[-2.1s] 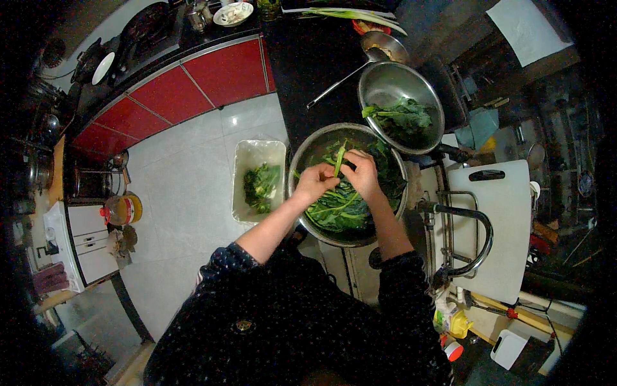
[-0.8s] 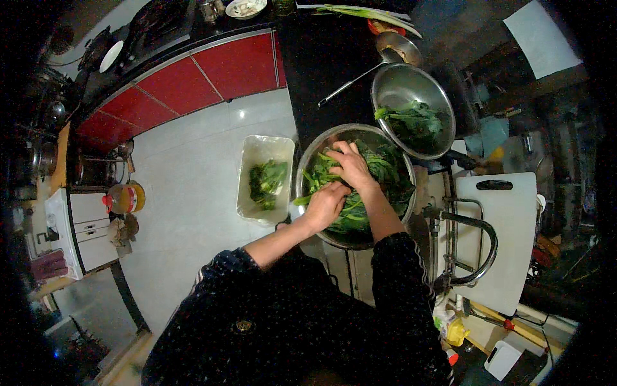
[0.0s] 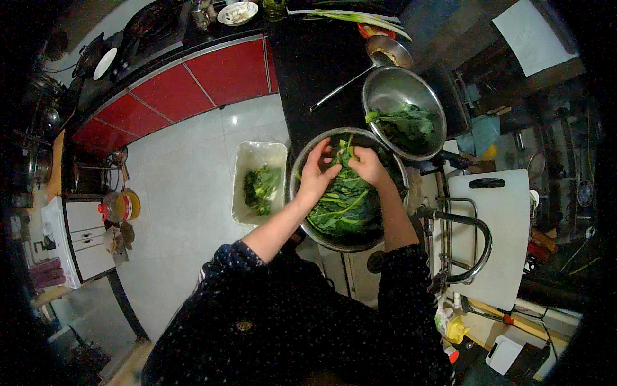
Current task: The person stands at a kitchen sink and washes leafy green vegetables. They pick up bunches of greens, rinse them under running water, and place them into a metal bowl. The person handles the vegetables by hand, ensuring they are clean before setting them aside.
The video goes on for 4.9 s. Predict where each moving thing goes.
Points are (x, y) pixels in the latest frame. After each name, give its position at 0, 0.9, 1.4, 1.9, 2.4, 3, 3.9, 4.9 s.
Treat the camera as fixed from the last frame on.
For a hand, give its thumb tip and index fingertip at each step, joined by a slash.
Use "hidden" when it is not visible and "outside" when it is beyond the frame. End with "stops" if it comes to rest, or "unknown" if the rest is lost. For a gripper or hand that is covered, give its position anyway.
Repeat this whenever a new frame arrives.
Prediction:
bunch of leafy greens: (344, 162) (343, 169) (388, 146) (354, 161) (408, 131) (413, 122) (413, 122) hidden
left hand: (335, 166)/(328, 146) (329, 187)/(333, 155) (332, 196)/(332, 182) (341, 196)/(337, 173) (336, 208)/(338, 193) (334, 211)/(336, 199) (332, 173)/(325, 155) (315, 166)/(319, 156)
right hand: (346, 162)/(341, 154) (341, 158)/(339, 155) (401, 126)/(390, 128) (351, 149)/(349, 151) (424, 114)/(412, 118) (380, 133)/(377, 120) (342, 158)/(343, 154) (336, 164)/(334, 160)

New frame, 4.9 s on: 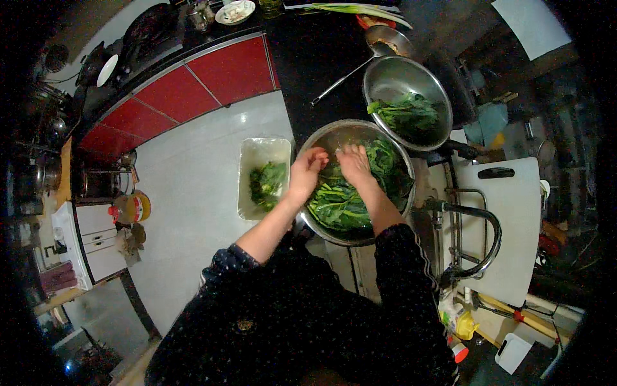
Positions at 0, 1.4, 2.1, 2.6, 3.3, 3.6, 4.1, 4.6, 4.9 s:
bunch of leafy greens: (344, 168) (345, 159) (352, 159) (373, 142) (387, 138) (401, 129) (398, 143) (423, 106) (413, 112)
left hand: (319, 159)/(322, 150) (329, 151)/(330, 158) (335, 190)/(336, 183) (332, 185)/(335, 174) (335, 188)/(336, 179) (334, 189)/(336, 182) (332, 188)/(335, 182) (338, 194)/(339, 191) (343, 207)/(345, 197)
right hand: (341, 157)/(339, 153) (344, 158)/(345, 150) (349, 153)/(349, 147) (382, 132)/(381, 125) (402, 117)/(399, 116) (422, 115)/(417, 112) (420, 121)/(416, 120) (427, 93)/(422, 81) (354, 143)/(353, 139)

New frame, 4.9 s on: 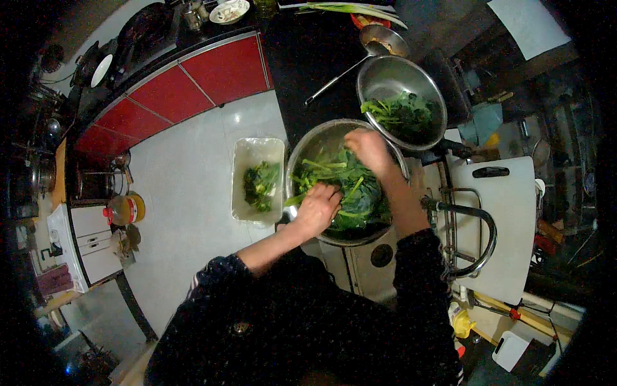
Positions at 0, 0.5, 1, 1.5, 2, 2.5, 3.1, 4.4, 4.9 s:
bunch of leafy greens: hidden (334, 155) (343, 164) (351, 152) (334, 162) (339, 154) (349, 150) (358, 148) (353, 151)
right hand: (348, 142)/(347, 139) (333, 153)/(336, 152) (332, 160)/(332, 153) (343, 149)/(343, 141) (328, 166)/(329, 161) (335, 149)/(340, 147) (347, 149)/(344, 144) (367, 135)/(366, 138) (348, 144)/(344, 142)

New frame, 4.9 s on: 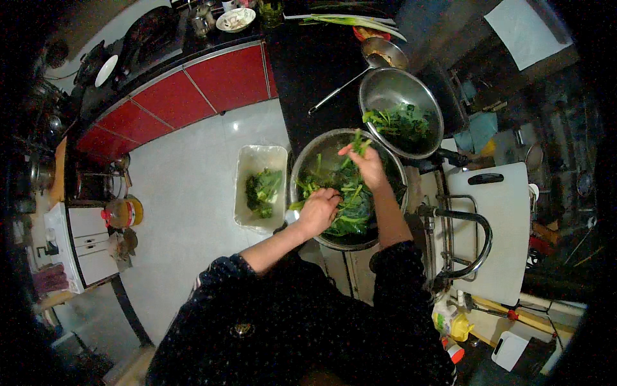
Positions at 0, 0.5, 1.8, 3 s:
bunch of leafy greens: (355, 159) (393, 147) (411, 122) (401, 121)
right hand: (349, 152)/(346, 150) (409, 133)/(405, 132) (390, 130)/(391, 117) (356, 164)/(358, 149)

